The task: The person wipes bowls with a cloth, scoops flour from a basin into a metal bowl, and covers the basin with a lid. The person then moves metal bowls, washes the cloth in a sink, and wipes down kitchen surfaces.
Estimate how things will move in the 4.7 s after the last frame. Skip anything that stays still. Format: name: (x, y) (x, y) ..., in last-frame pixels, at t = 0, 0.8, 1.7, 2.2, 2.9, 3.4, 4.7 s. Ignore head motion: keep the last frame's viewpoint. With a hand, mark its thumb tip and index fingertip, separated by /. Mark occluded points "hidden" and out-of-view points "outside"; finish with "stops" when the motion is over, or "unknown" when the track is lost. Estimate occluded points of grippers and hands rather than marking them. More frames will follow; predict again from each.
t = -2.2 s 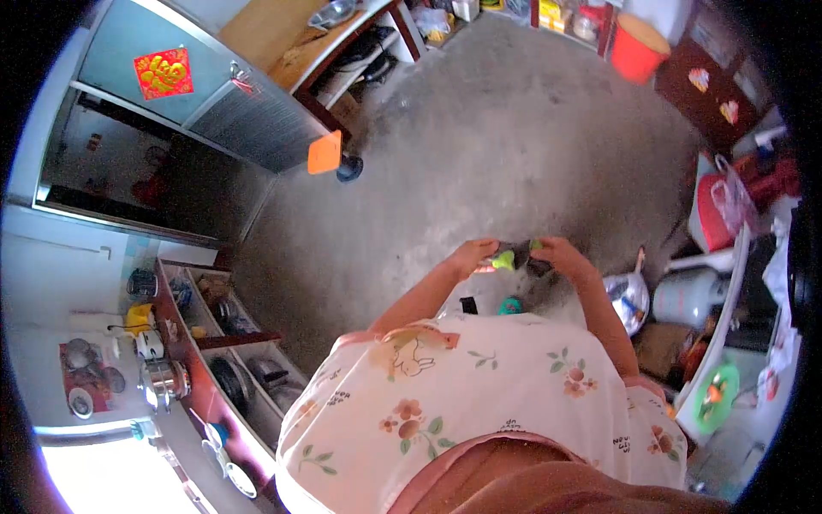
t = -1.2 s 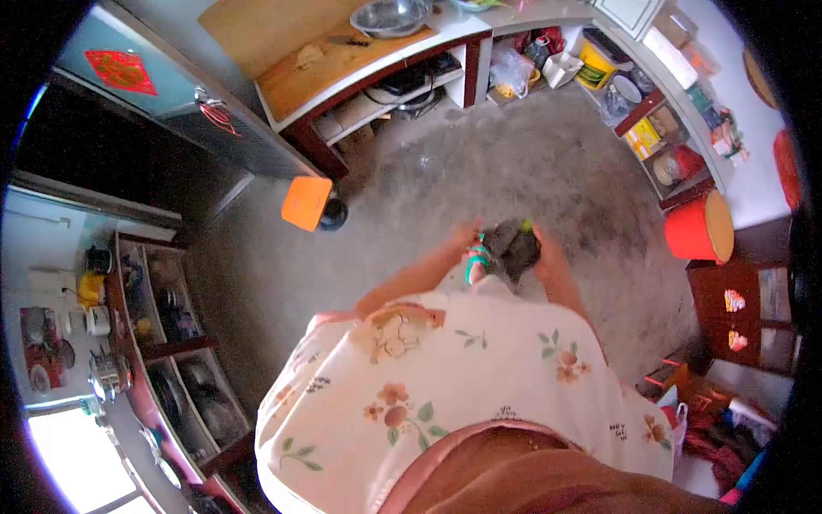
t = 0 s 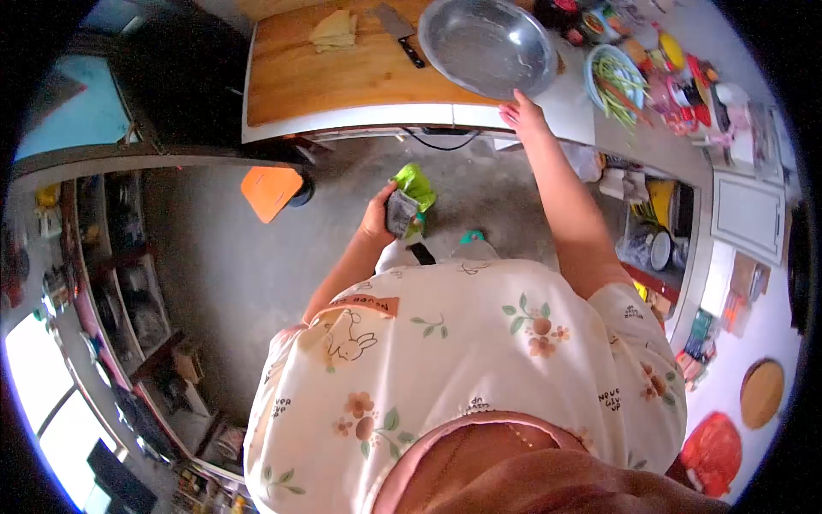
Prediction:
green and grey cloth: (408, 200) (429, 177) (495, 30) (513, 32) (552, 70) (490, 30) (482, 109)
large metal bowl: (487, 46) (597, 71) (549, 91) (611, 100) (570, 89) (527, 118) (465, 39)
left hand: (396, 183)/(414, 186) (413, 163)/(430, 161) (507, 24)/(509, 15) (567, 80)/(551, 39) (582, 145)/(574, 95) (495, 38)/(485, 40) (470, 100)/(472, 102)
right hand: (514, 92)/(511, 97) (595, 135)/(576, 134) (571, 163)/(556, 160) (587, 157)/(579, 144) (581, 177)/(583, 158) (586, 175)/(587, 168) (591, 96)/(580, 98)

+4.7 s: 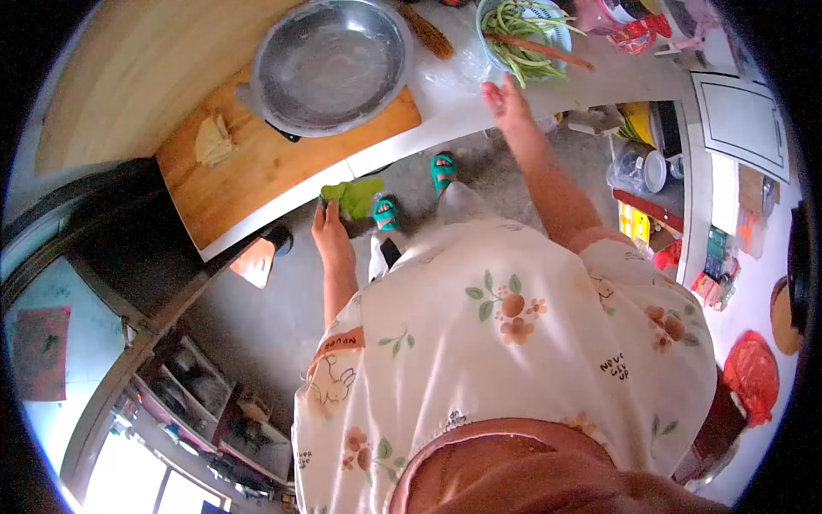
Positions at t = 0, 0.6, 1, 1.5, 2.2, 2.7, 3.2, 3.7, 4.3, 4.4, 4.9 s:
green and grey cloth: (352, 198) (381, 184) (348, 217) (345, 244) (363, 220) (288, 197) (412, 135) (524, 58) (596, 62) (604, 58) (660, 80)
blue colander of green beans: (524, 35) (539, 39) (324, 61) (402, 33) (402, 33) (402, 33) (402, 33) (402, 33) (402, 33) (402, 33) hidden
brown pot brush: (425, 31) (425, 31) (425, 31) (416, 28) (449, 11) (354, 50) (284, 95) hidden hidden hidden hidden
clear plastic bag: (452, 67) (452, 67) (452, 67) (443, 69) (427, 48) (381, 39) (340, 35) (340, 35) (340, 35) (340, 35) hidden
left hand: (333, 200)/(339, 194) (363, 180)/(367, 178) (323, 232)/(328, 226) (323, 253)/(330, 251) (341, 229)/(344, 224) (280, 208)/(276, 208) (436, 147)/(428, 132) (571, 90)/(572, 72) (631, 96)/(634, 87) (640, 93)/(640, 85) (684, 118)/(686, 112)
right hand: (503, 74)/(492, 80) (539, 92)/(541, 83) (380, 70)/(380, 75) (419, 53)/(434, 46) (449, 19)/(445, 15) (459, 115)/(459, 103) (536, 185)/(534, 178) (610, 259)/(608, 258) (642, 273)/(640, 273) (651, 264)/(649, 264) (670, 270)/(666, 268)

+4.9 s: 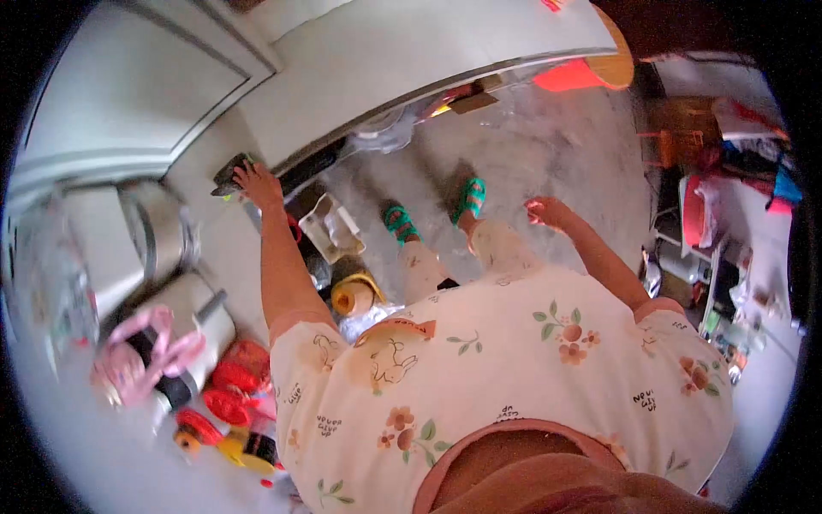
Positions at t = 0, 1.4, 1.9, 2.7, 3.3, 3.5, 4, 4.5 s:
green and grey cloth: (232, 175) (580, 16) (560, 5) (545, 11) stops
left hand: (263, 165)/(251, 158) (617, 33)/(618, 22) (578, 24)/(583, 13) outside outside outside outside (637, 42)/(635, 46)
right hand: (523, 204)/(519, 201) (600, 210)/(594, 213) (579, 212)/(573, 217) (606, 192)/(601, 195) (636, 167)/(631, 169) (626, 169)/(625, 171) (646, 131)/(645, 134) (672, 92)/(669, 94)

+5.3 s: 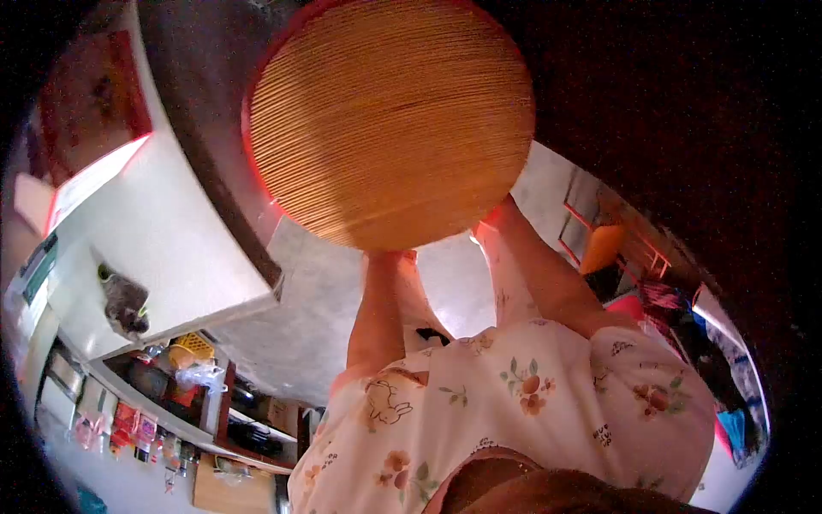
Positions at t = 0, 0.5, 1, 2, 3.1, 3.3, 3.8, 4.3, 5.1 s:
green and grey cloth: (125, 301) (125, 301) (125, 301) (125, 301) (381, 182) (344, 4) (330, 186) (354, 127) (357, 140)
red bucket with bamboo lid: (389, 122) (387, 128) (385, 114) (343, 33) stops
left hand: (377, 210)/(388, 204) (369, 231)/(378, 223) (357, 217)/(364, 207) (306, 332)/(295, 314) (414, 211)/(386, 197) (417, 224)/(408, 212) (405, 249)/(406, 240) (403, 211)/(401, 207) (413, 232)/(414, 226)
right hand: (480, 166)/(462, 168) (418, 108)/(403, 111) (399, 90)/(385, 94) (418, 211)/(419, 214) (375, 154)/(366, 144) (358, 6)/outside (397, 108)/(395, 86) (389, 86)/(385, 77) (405, 75)/(401, 66)

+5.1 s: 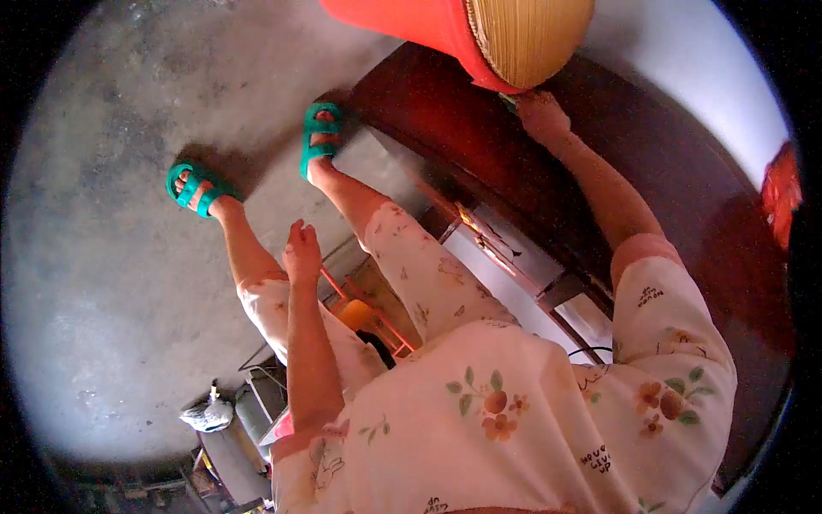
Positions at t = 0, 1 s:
green and grey cloth: (514, 100) (550, 78)
left hand: (309, 227)/(302, 219) (322, 216)/(316, 209)
right hand: (523, 109)/(520, 101) (553, 95)/(549, 83)

